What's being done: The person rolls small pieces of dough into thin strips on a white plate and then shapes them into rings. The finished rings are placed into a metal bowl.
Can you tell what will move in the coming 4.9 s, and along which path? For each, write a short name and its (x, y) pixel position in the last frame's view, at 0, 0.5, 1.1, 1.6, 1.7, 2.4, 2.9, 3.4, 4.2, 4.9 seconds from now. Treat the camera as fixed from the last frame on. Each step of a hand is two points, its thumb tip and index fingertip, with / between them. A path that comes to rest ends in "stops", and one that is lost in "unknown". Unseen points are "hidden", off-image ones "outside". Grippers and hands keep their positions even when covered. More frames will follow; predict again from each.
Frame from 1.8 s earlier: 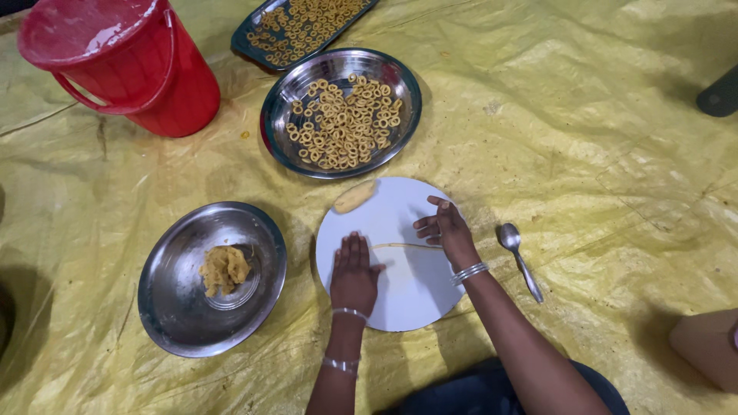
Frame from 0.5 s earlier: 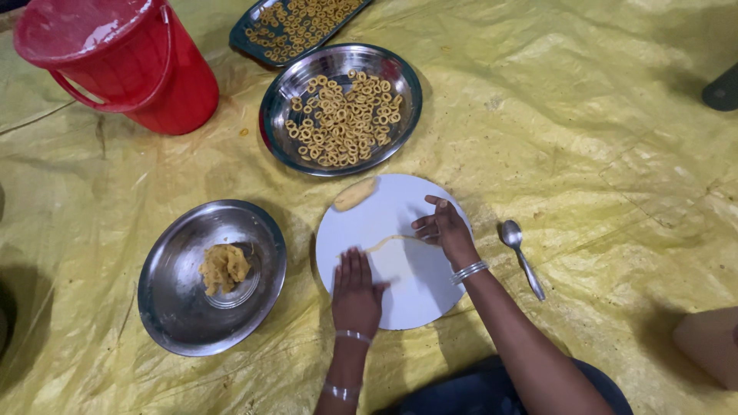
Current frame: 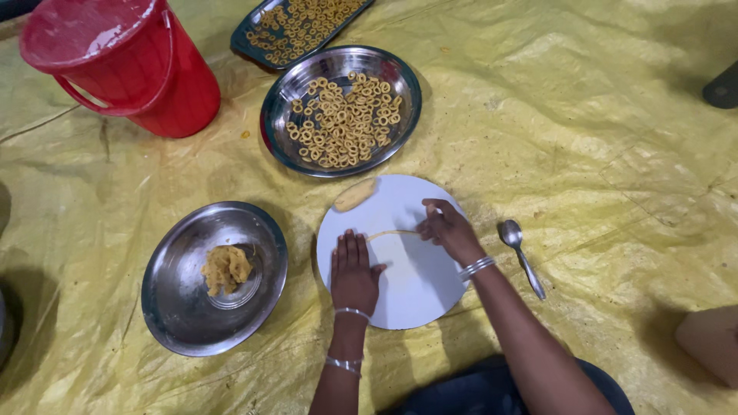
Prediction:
thin dough strip: (391, 232) (395, 235) (407, 236) (426, 228) (424, 227) (421, 240) stops
left hand: (383, 263)/(357, 234) (369, 268)/(346, 242) (367, 270)/(343, 246) (411, 256)/(385, 224) (412, 268)/(387, 234) (421, 278)/(393, 244) (426, 284)/(402, 249) (435, 274)/(404, 243) (419, 251)/(388, 222) (425, 256)/(389, 225)
right hand: (430, 209)/(427, 205) (437, 244)/(441, 239) (447, 223)/(450, 210) (483, 178)/(483, 170) (474, 181)/(474, 172) (468, 182)/(457, 181) (470, 180)/(454, 181) (472, 180)/(452, 182) (474, 180)/(450, 184) (471, 181)/(446, 186)

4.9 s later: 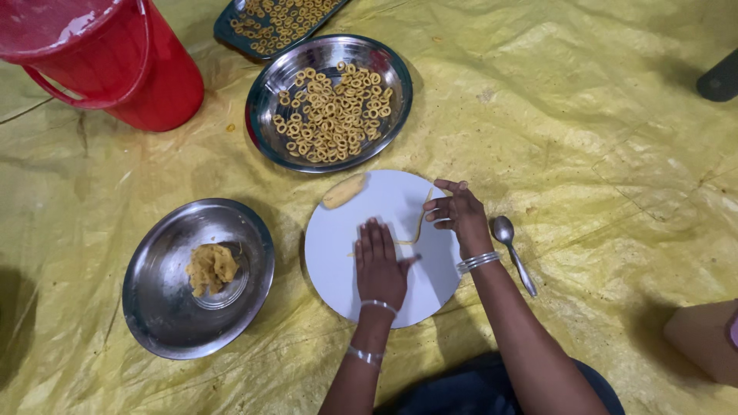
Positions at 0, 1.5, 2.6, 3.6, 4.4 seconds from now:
thin dough strip: (412, 242) (407, 244) (406, 249) (405, 246) (400, 256)
left hand: (416, 258)/(379, 226) (385, 294)/(355, 262) (378, 287)/(346, 258) (401, 273)/(369, 243) (440, 296)/(406, 261)

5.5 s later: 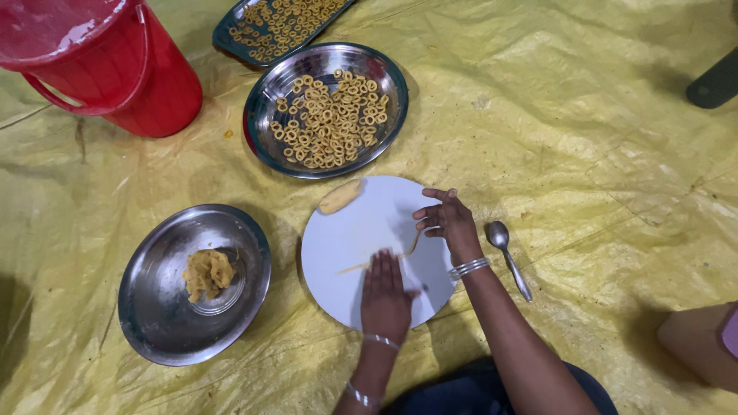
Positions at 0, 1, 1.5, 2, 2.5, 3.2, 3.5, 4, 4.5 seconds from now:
thin dough strip: (406, 252) (398, 251) (397, 256) (397, 254) (395, 251) (388, 261) (388, 261) (425, 232) (429, 225)
left hand: (420, 288)/(390, 254) (410, 273)/(375, 243) (406, 274)/(372, 243) (402, 272)/(369, 244) (397, 268)/(366, 238) (350, 281)/(339, 268) (341, 276)/(336, 279) (355, 266)/(350, 258) (366, 272)/(387, 273)
right hand: (452, 188)/(426, 193) (446, 190)/(421, 198) (448, 189)/(421, 197) (445, 191)/(421, 197) (444, 191)/(419, 198) (427, 201)/(416, 203) (397, 236)/(396, 220) (368, 270)/(355, 251) (370, 254)/(370, 249)

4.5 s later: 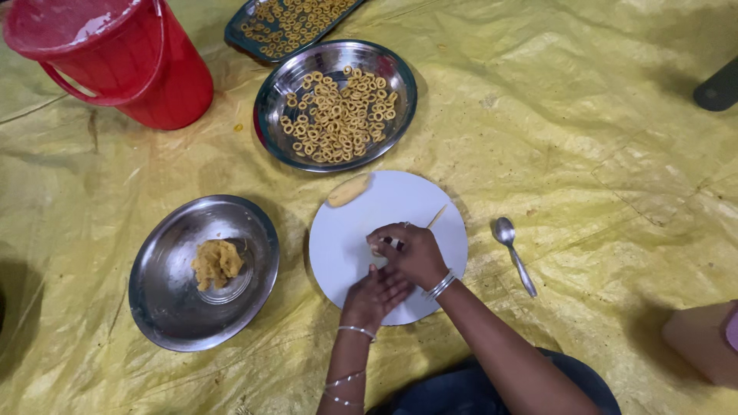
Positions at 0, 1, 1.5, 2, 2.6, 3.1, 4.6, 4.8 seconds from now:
thin dough strip: (435, 219) (371, 225) (369, 230) (367, 227) (370, 225) (365, 230) (362, 236) (362, 236)
small dough ring: hidden hidden hidden (380, 246) (383, 267) (381, 280) (378, 281) hidden
left hand: (370, 264)/(390, 266) (375, 234)/(357, 207) (374, 239)/(361, 215) (373, 244)/(360, 217) (374, 266)/(352, 232) (373, 281)/(374, 245) stops
right hand: (375, 246)/(375, 240) (390, 232)/(385, 223) (386, 239)/(386, 232) (386, 243)/(385, 235) (384, 258)/(372, 250) (387, 252)/(382, 247) (389, 257)/(377, 243) (402, 230)/(395, 216)

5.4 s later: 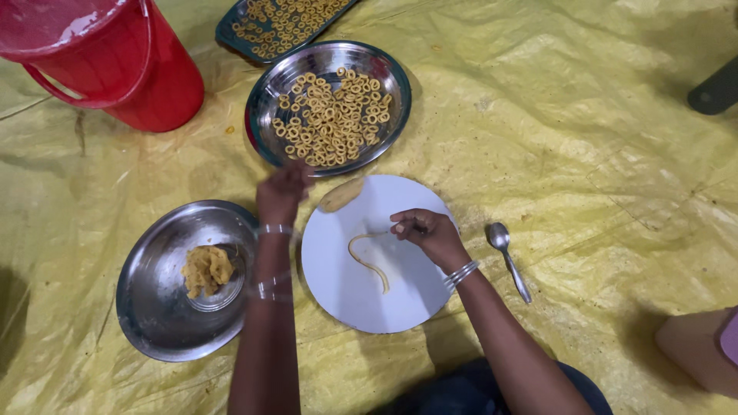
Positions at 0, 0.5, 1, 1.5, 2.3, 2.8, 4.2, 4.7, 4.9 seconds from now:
thin dough strip: (355, 255) (354, 251) (366, 258) (356, 244) (362, 249) hidden (377, 269) stops
small dough ring: hidden hidden hidden hidden (376, 266) (372, 283) (374, 274) stops
left hand: (301, 176)/(299, 170) (336, 283)/(337, 265) (374, 273)/(382, 266) (357, 243)/(358, 236) (368, 260)/(366, 253) (361, 273)/(333, 245) (367, 271)/(364, 250) (363, 268)/(367, 264) (364, 273)/(367, 261)
right hand: (399, 231)/(393, 220) (397, 279)/(380, 280) (380, 263)/(374, 254) (381, 245)/(378, 240) (376, 255)/(375, 248) (373, 274)/(366, 267) (378, 263)/(371, 251) (386, 236)/(382, 223) (386, 236)/(382, 223)

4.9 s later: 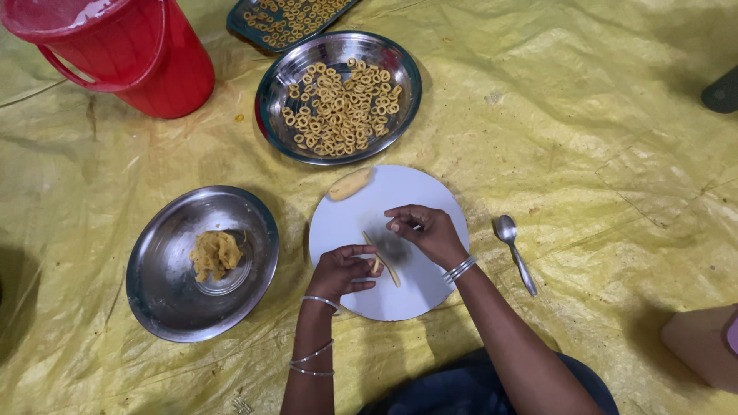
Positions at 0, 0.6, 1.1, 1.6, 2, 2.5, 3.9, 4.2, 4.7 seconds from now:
left hand: (370, 264)/(373, 252) (375, 270)/(367, 251) (341, 162)/(329, 148) (321, 194)/(318, 182) (346, 178)/(338, 173) (351, 166)/(351, 168) (375, 147)/(377, 150) (337, 141)/(335, 138) (382, 269)/(380, 257)
right hand: (393, 228)/(389, 215) (394, 228)/(390, 216) (394, 229)/(392, 218) (394, 228)/(391, 219) (432, 214)/(441, 187) (434, 226)/(458, 193) (433, 225)/(455, 194) (434, 227)/(456, 194) (407, 234)/(401, 226)

